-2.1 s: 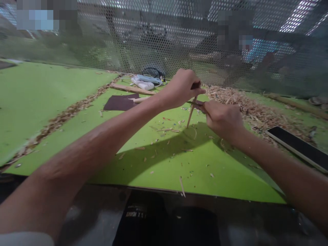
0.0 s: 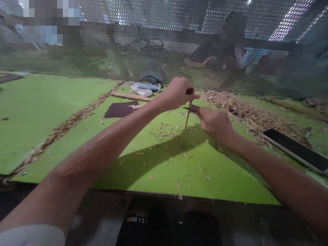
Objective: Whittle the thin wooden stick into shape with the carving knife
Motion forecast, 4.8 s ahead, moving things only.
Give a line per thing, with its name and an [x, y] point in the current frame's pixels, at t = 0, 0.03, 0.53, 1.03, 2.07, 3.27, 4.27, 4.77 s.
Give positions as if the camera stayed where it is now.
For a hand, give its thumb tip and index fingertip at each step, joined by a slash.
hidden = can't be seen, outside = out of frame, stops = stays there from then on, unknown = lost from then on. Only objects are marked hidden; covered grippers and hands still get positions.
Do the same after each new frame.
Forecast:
thin wooden stick: [189, 112] [189, 112] [189, 113] [189, 111] [188, 108] [181, 118] [179, 108] [183, 103]
carving knife: [195, 111] [195, 111] [195, 113] [190, 126] [189, 124] [189, 109] [208, 111] [181, 115]
left hand: [196, 97]/[189, 100] [196, 97]/[189, 100] [197, 97]/[192, 100] [197, 96]/[190, 98] [195, 95]/[189, 98] [171, 111]/[167, 113] [173, 118]/[174, 123] [179, 117]/[174, 125]
right hand: [198, 114]/[197, 117] [198, 113]/[197, 115] [198, 116]/[195, 119] [196, 127]/[195, 131] [196, 125]/[195, 129] [187, 112]/[191, 122] [206, 104]/[209, 116] [185, 112]/[187, 117]

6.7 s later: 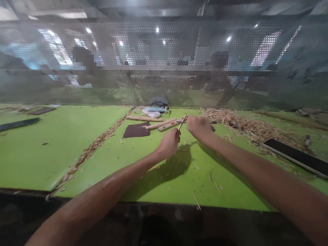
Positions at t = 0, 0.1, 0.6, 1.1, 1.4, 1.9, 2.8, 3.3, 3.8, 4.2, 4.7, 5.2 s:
carving knife: [186, 122] [189, 120] [188, 127] [191, 118] [188, 126] [198, 112] [188, 125] [186, 129] [187, 129] [187, 128] [190, 127] [200, 112]
left hand: [178, 133]/[179, 137] [178, 135]/[179, 139] [183, 132]/[185, 136] [190, 135]/[184, 141] [186, 130]/[186, 134] [187, 133]/[183, 139] [183, 132]/[182, 135] [183, 131]/[185, 133] [189, 134]/[187, 139] [187, 132]/[185, 136] stops
right hand: [191, 120]/[191, 122] [198, 119]/[197, 121] [192, 126]/[192, 129] [198, 119]/[197, 122] [193, 123]/[193, 127] [204, 117]/[204, 119] [194, 123]/[193, 127] [193, 127]/[193, 131] unknown

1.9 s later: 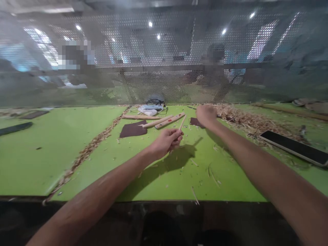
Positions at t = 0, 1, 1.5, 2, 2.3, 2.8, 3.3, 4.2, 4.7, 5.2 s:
thin wooden stick: [180, 127] [178, 125] [178, 124] [182, 126] [181, 127] [180, 126] [179, 126] [174, 120] [179, 120] [177, 121]
carving knife: [195, 108] [185, 121] [184, 125] [184, 125] [185, 125] [187, 123] [196, 108] [193, 106] [182, 126] [179, 125]
left hand: [184, 130]/[180, 136] [180, 129]/[179, 132] [179, 128]/[182, 130] [186, 131]/[184, 136] [183, 129]/[181, 133] [183, 129]/[183, 133] [183, 128]/[183, 132] [175, 125]/[178, 128] [182, 127]/[179, 133] [179, 127]/[177, 134]
right hand: [201, 113]/[202, 115] [191, 120]/[191, 124] [191, 123]/[190, 128] unknown

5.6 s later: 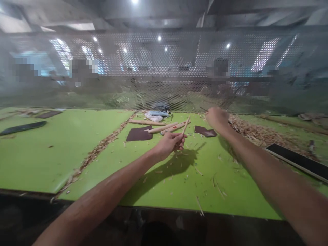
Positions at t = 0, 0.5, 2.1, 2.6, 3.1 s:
carving knife: [207, 111] [187, 132] [203, 110] [184, 128] [208, 123]
right hand: [211, 115]/[211, 117] [191, 130]/[191, 133] [205, 114]/[205, 117] [189, 125]/[189, 127] [206, 122]/[207, 129]

